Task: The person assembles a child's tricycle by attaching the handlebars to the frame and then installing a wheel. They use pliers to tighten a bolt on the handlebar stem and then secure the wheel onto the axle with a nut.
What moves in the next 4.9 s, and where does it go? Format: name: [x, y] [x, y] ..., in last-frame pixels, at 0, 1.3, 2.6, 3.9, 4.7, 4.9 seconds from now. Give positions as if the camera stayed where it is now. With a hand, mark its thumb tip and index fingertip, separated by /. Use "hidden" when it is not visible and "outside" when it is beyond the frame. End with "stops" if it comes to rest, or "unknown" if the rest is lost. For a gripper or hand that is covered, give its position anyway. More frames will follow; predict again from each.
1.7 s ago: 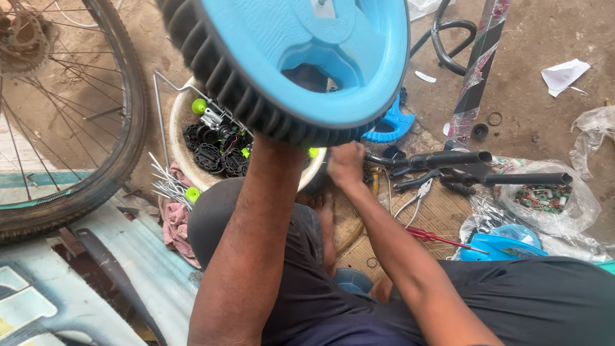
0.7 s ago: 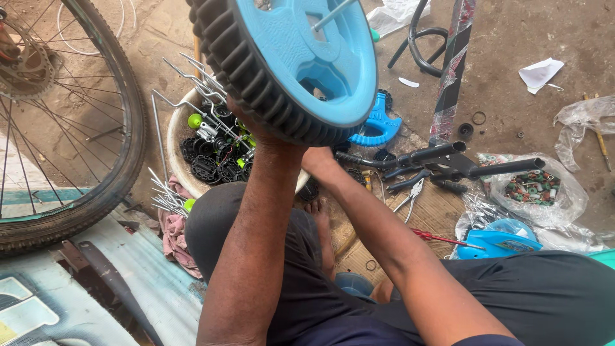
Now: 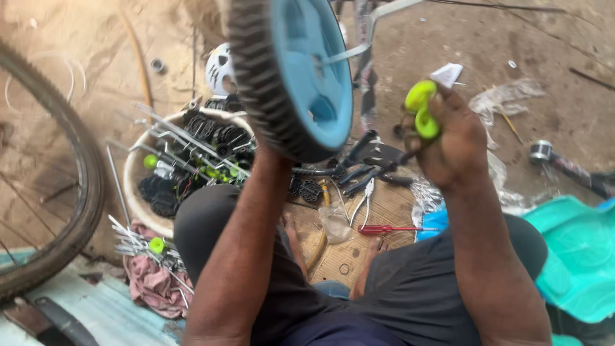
blue wheel with black tread and crank axle: [291, 69] [423, 99] [375, 88] [387, 126] [450, 49] [406, 50]
lime green hub cap: [420, 95] [508, 97] [406, 96] [401, 148] [414, 69] hidden
lime green hub cap: [427, 123] [504, 125] [408, 142] hidden [523, 119] [462, 128]
left hand: [275, 79]/[279, 71] [393, 93]/[396, 67] [359, 85]/[369, 86] [360, 96]/[369, 97] [408, 106]/[399, 61] [382, 83]/[393, 73]
right hand: [433, 97]/[421, 85] [532, 97]/[518, 92] [410, 109]/[414, 92] [450, 107]/[444, 95] [450, 115]/[534, 104] [423, 134]/[465, 117]

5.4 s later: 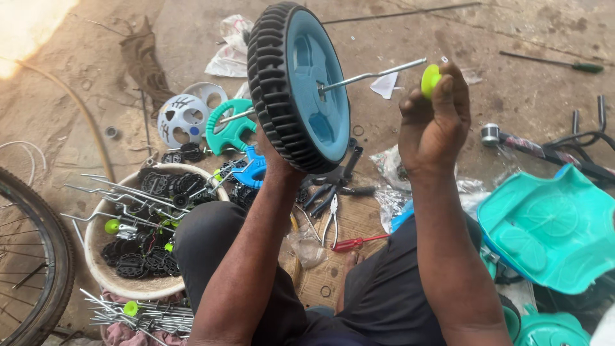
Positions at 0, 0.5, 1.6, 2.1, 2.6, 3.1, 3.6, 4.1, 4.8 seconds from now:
blue wheel with black tread and crank axle: [298, 88] [312, 91] [320, 91] [326, 94] [330, 99] [328, 114] [319, 109] [327, 108] [334, 107]
lime green hub cap: [430, 81] [426, 76] [430, 89] [403, 97] [404, 97] [370, 104] [353, 108] [360, 111] [364, 108]
left hand: [304, 108]/[305, 108] [309, 107]/[311, 114] [324, 110]/[325, 120] [315, 106]/[325, 114] [317, 110]/[327, 105] [345, 121]/[341, 111] [301, 106]/[309, 108] [316, 114]/[322, 114] [343, 127]/[345, 125]
right hand: [450, 82]/[448, 68] [439, 79]/[434, 63] [445, 90]/[439, 73] [422, 93]/[407, 98] [426, 99]/[419, 84] [377, 117]/[373, 101] [359, 119]/[347, 98] [362, 121]/[364, 101] [371, 115]/[390, 67]

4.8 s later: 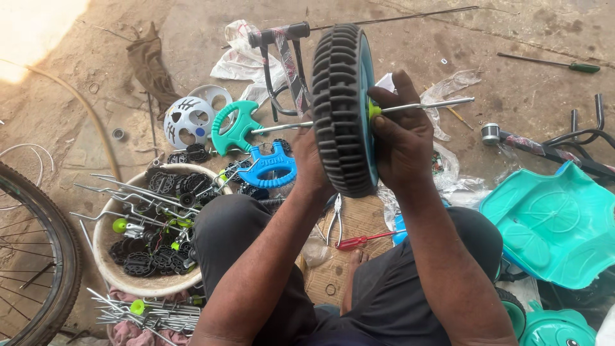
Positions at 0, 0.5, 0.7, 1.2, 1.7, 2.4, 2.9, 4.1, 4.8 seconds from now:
blue wheel with black tread and crank axle: [344, 111] [347, 113] [335, 106] [349, 107] [343, 107] [336, 99] [347, 113] [383, 85] [406, 83]
lime green hub cap: [373, 111] [373, 115] [366, 109] [377, 111] [374, 111] [360, 104] [371, 125] [408, 67] [431, 83]
left hand: [352, 130]/[354, 128] [350, 127]/[354, 124] [325, 121]/[335, 116] [359, 128]/[357, 121] [338, 121]/[346, 119] [334, 107]/[337, 114] [328, 109]/[333, 114] [367, 86]/[378, 82] [393, 91]/[399, 92]
right hand: [381, 118]/[398, 72] [380, 104]/[390, 81] [381, 123]/[397, 73] [391, 114]/[396, 80] [383, 123]/[400, 84] [373, 126]/[382, 119] [368, 138]/[377, 122] unknown

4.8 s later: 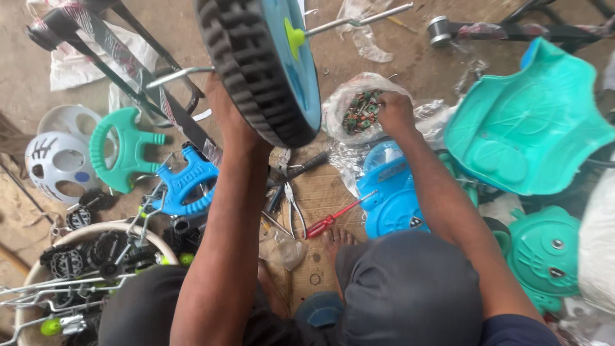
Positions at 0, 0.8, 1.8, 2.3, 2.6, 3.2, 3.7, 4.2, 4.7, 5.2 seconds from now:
blue wheel with black tread and crank axle: [261, 53] [282, 71] [306, 85] [309, 83] [288, 74] [280, 76] stops
lime green hub cap: [294, 37] [315, 75] [337, 90] [326, 77] [319, 69] [311, 70] stops
small metal washer: hidden [442, 67] [391, 83] hidden hidden hidden [325, 69] [328, 68] [326, 72] [325, 75]
left hand: [250, 72]/[260, 68] [265, 81]/[277, 82] [294, 101]/[297, 99] [289, 95]/[300, 93] [286, 90]/[292, 100] [286, 89]/[288, 96] [285, 92]/[289, 104] [289, 90]/[293, 104] [284, 90]/[287, 99] [298, 97]/[293, 104]
right hand: [380, 107]/[377, 101] [445, 73]/[448, 62] [408, 75]/[402, 72] [457, 59]/[458, 58] [372, 112]/[370, 110] [363, 123]/[362, 117] [365, 127]/[358, 113] [372, 111]/[370, 108] [379, 111]/[377, 108] [377, 118]/[374, 108]

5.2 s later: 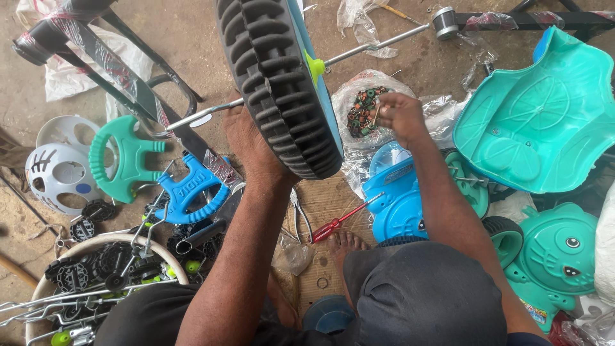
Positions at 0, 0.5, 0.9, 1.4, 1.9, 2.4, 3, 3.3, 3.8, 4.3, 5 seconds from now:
blue wheel with black tread and crank axle: [280, 75] [280, 77] [283, 77] [282, 77] [282, 81] [276, 73] [258, 76] [220, 126] [202, 215] [218, 211] [270, 180]
lime green hub cap: hidden hidden hidden hidden hidden hidden hidden hidden hidden [181, 241] [209, 232]
lime green hub cap: [315, 67] [315, 71] [321, 70] [321, 71] [319, 73] [316, 67] [299, 76] [265, 121] [237, 206] hidden hidden
small orange spacer: hidden hidden hidden hidden hidden hidden [396, 100] [504, 10] hidden hidden hidden
left hand: [298, 95]/[293, 102] [282, 91]/[292, 103] [284, 90]/[289, 96] [287, 91]/[290, 99] [286, 91]/[288, 100] [275, 89]/[280, 93] [232, 101]/[244, 92] [181, 156]/[201, 145] [179, 219]/[186, 223] [124, 243]/[176, 221] [215, 254]/[194, 222]
right hand: [382, 111]/[380, 100] [355, 124]/[354, 115] [382, 102]/[381, 98] [364, 120]/[368, 112] [377, 106]/[378, 109] [363, 109]/[369, 106] [408, 92]/[393, 79] [478, 29]/[471, 25] [374, 133]/[367, 126] [386, 135]/[370, 136] [388, 114]/[382, 135]

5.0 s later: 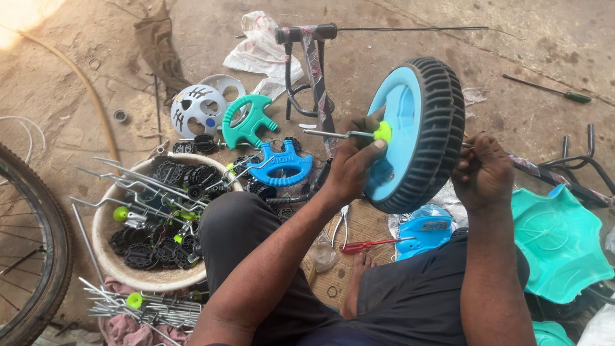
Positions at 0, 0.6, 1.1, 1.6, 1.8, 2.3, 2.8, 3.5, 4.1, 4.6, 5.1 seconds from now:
blue wheel with black tread and crank axle: [413, 135] [385, 136] [373, 132] [372, 130] [371, 129] [369, 130] [369, 124] [370, 124] [366, 125] [362, 123] [366, 130]
lime green hub cap: hidden [408, 144] [394, 138] [395, 135] [393, 134] [390, 134] [390, 129] [391, 129] [386, 129] [382, 127] [386, 134]
small orange spacer: hidden [461, 150] [473, 145] [476, 143] [479, 141] [445, 136] [399, 131] [401, 131] [395, 130] [392, 127] [396, 136]
small orange spacer: hidden hidden hidden hidden hidden hidden hidden [468, 132] [403, 131] [401, 127] [404, 136]
small orange spacer: hidden hidden hidden hidden hidden hidden hidden hidden hidden [462, 129] [432, 136]
left hand: [379, 146]/[375, 126] [367, 126]/[381, 130] [366, 135]/[371, 141] [373, 136]/[375, 139] [363, 132]/[367, 132] [358, 130]/[366, 131] [365, 127]/[369, 124] [368, 130]/[371, 131] [367, 135]/[367, 133] [345, 115]/[357, 120] [351, 127]/[356, 128]
right hand: [486, 139]/[477, 149] [483, 132]/[457, 138] [500, 129]/[466, 131] [504, 126]/[472, 128] [516, 126]/[474, 127] [454, 133]/[446, 128] [396, 144]/[397, 131] [479, 128]/[468, 128] [408, 133]/[402, 131] [462, 142]/[463, 135] [441, 136]/[440, 128]

